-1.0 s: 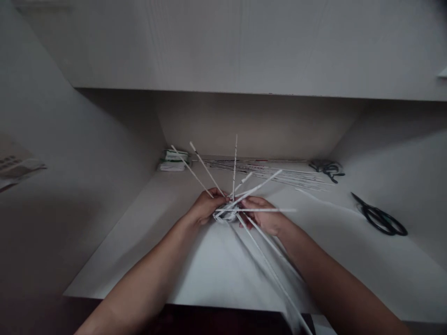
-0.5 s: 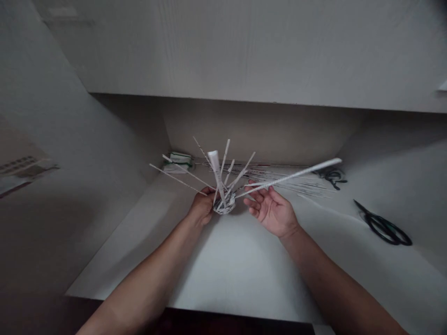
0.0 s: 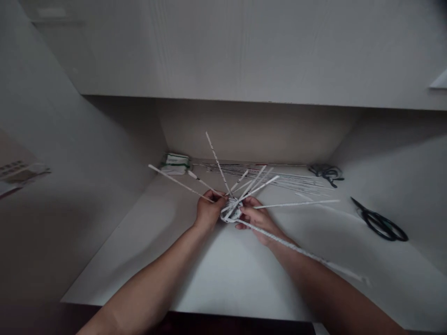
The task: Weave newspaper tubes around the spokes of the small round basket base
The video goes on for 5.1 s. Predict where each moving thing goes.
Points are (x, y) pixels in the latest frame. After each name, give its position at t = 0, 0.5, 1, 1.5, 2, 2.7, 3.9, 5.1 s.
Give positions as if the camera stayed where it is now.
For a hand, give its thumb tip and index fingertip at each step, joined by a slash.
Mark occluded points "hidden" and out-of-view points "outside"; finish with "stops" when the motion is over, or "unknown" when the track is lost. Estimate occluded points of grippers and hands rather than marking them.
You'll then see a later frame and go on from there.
woven newspaper basket with spokes: (232, 210) (237, 214) (238, 222) (240, 219) (237, 217) (239, 216) (238, 219) (239, 220)
left hand: (228, 196)/(225, 195) (234, 201)/(231, 196) (239, 203)/(236, 202) (241, 204)/(236, 203) (236, 201)/(235, 200) (237, 200)/(236, 197) (240, 202)/(239, 198) (238, 202)/(235, 203)
right hand: (238, 207)/(240, 204) (232, 218)/(240, 203) (240, 204)/(241, 204) (244, 200)/(247, 202) (241, 203)/(246, 191) (247, 201)/(248, 202) (242, 202)/(242, 203) (240, 202)/(239, 200)

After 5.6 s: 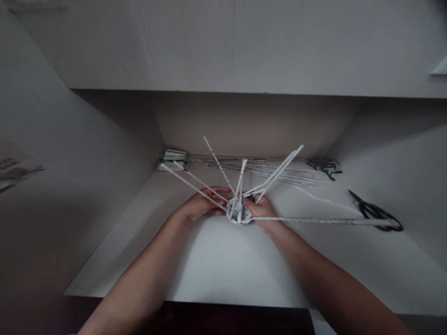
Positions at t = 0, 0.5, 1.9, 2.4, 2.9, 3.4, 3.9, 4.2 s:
left hand: (227, 204)/(230, 192) (232, 212)/(237, 199) (235, 199)/(228, 198) (236, 199)/(228, 198) (236, 199)/(228, 197) (235, 201)/(231, 197) stops

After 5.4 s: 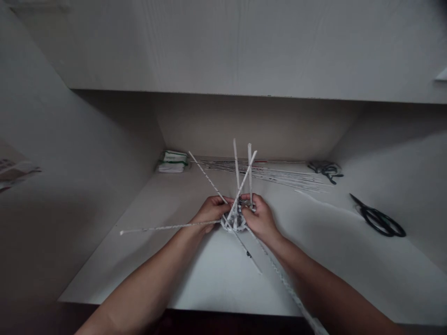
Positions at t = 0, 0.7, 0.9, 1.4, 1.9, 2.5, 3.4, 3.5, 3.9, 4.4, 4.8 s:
woven newspaper basket with spokes: (234, 220) (235, 224) (234, 225) (231, 214) (230, 218) (229, 218) (227, 202) (229, 204) (230, 208) (231, 212) (232, 215)
left hand: (240, 206)/(238, 203) (243, 212)/(239, 209) (243, 214)/(239, 211) (235, 200)/(228, 201) (234, 201)/(228, 203) (234, 206)/(229, 205) (223, 188)/(216, 191) (226, 190)/(219, 192) (228, 192)/(224, 192) (232, 195)/(227, 194) (233, 198)/(228, 196)
right hand: (243, 206)/(241, 198) (240, 203)/(239, 204) (238, 205)/(238, 205) (259, 189)/(247, 193) (244, 198)/(236, 201) (227, 232)/(221, 224) (235, 209)/(236, 200) (234, 211)/(234, 200) (234, 222)/(221, 217) (238, 201)/(240, 200) (236, 206)/(243, 203)

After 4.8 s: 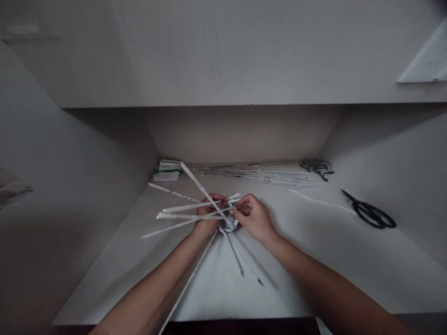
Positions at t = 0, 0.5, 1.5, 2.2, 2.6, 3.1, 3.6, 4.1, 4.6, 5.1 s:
woven newspaper basket with spokes: (228, 220) (232, 224) (233, 222) (231, 221) (228, 222) (226, 222) (226, 223) (227, 227) (224, 230) (225, 230)
left hand: (228, 202)/(224, 201) (231, 206)/(230, 202) (235, 208)/(231, 206) (234, 208)/(232, 202) (229, 202)/(225, 207) (232, 203)/(227, 204) (230, 203)/(230, 205) (233, 209)/(231, 208) stops
right hand: (231, 210)/(239, 206) (237, 208)/(235, 203) (240, 197)/(242, 208) (236, 206)/(238, 206) (235, 211)/(234, 205) (234, 213)/(232, 200) (234, 211)/(232, 202) (233, 209)/(238, 203) (235, 223)/(236, 219) (238, 220)/(233, 220)

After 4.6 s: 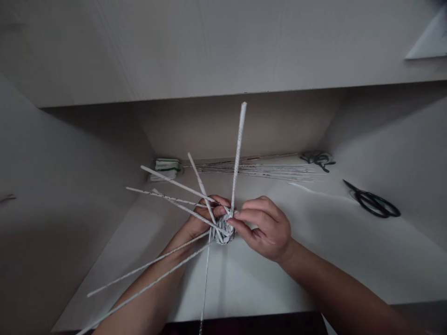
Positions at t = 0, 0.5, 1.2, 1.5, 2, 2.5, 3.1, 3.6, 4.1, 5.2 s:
woven newspaper basket with spokes: (223, 229) (224, 228) (218, 233) (217, 234) (215, 236) (218, 234) (216, 238) (214, 238) (221, 230) (219, 225)
left hand: (228, 208)/(227, 208) (230, 208)/(229, 206) (227, 211)/(227, 212) (228, 211)/(228, 214) (227, 214)/(228, 215) (228, 215)/(228, 215) (228, 221)/(228, 221) (227, 221)/(227, 222) (229, 208)/(230, 208) (226, 205)/(226, 206)
right hand: (234, 221)/(235, 217) (237, 217)/(232, 218) (234, 221)/(229, 211) (234, 222)/(228, 213) (237, 219)/(229, 209) (232, 221)/(231, 214) (230, 225)/(227, 225) (235, 207)/(236, 207) (233, 216)/(234, 209) (229, 220)/(228, 208)

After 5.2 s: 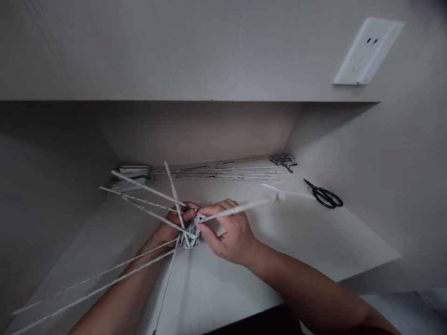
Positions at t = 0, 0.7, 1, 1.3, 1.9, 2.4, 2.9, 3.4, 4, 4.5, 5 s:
woven newspaper basket with spokes: (191, 234) (188, 226) (189, 220) (188, 222) (189, 220) (189, 222) (190, 224) (189, 227) (188, 230) (187, 227) (194, 247)
black scissors: (323, 195) (323, 195) (323, 195) (323, 195) (323, 195) (314, 193) (236, 210) (238, 198) (230, 205) stops
thin roll of tape with loose white strip: (319, 194) (319, 194) (319, 194) (319, 194) (319, 194) (278, 200) (235, 207) (215, 211) (212, 211) (218, 189) (208, 201)
left hand: (199, 212)/(200, 213) (193, 205)/(193, 205) stops
right hand: (201, 227)/(200, 215) (206, 232)/(189, 217) (210, 223)/(193, 211) (209, 226)/(188, 219) (237, 201)/(236, 199) (310, 195)/(317, 195) (241, 213)/(244, 215) (245, 199)/(248, 199) (219, 221)/(219, 219) (219, 200)/(216, 202) (214, 206)/(215, 206)

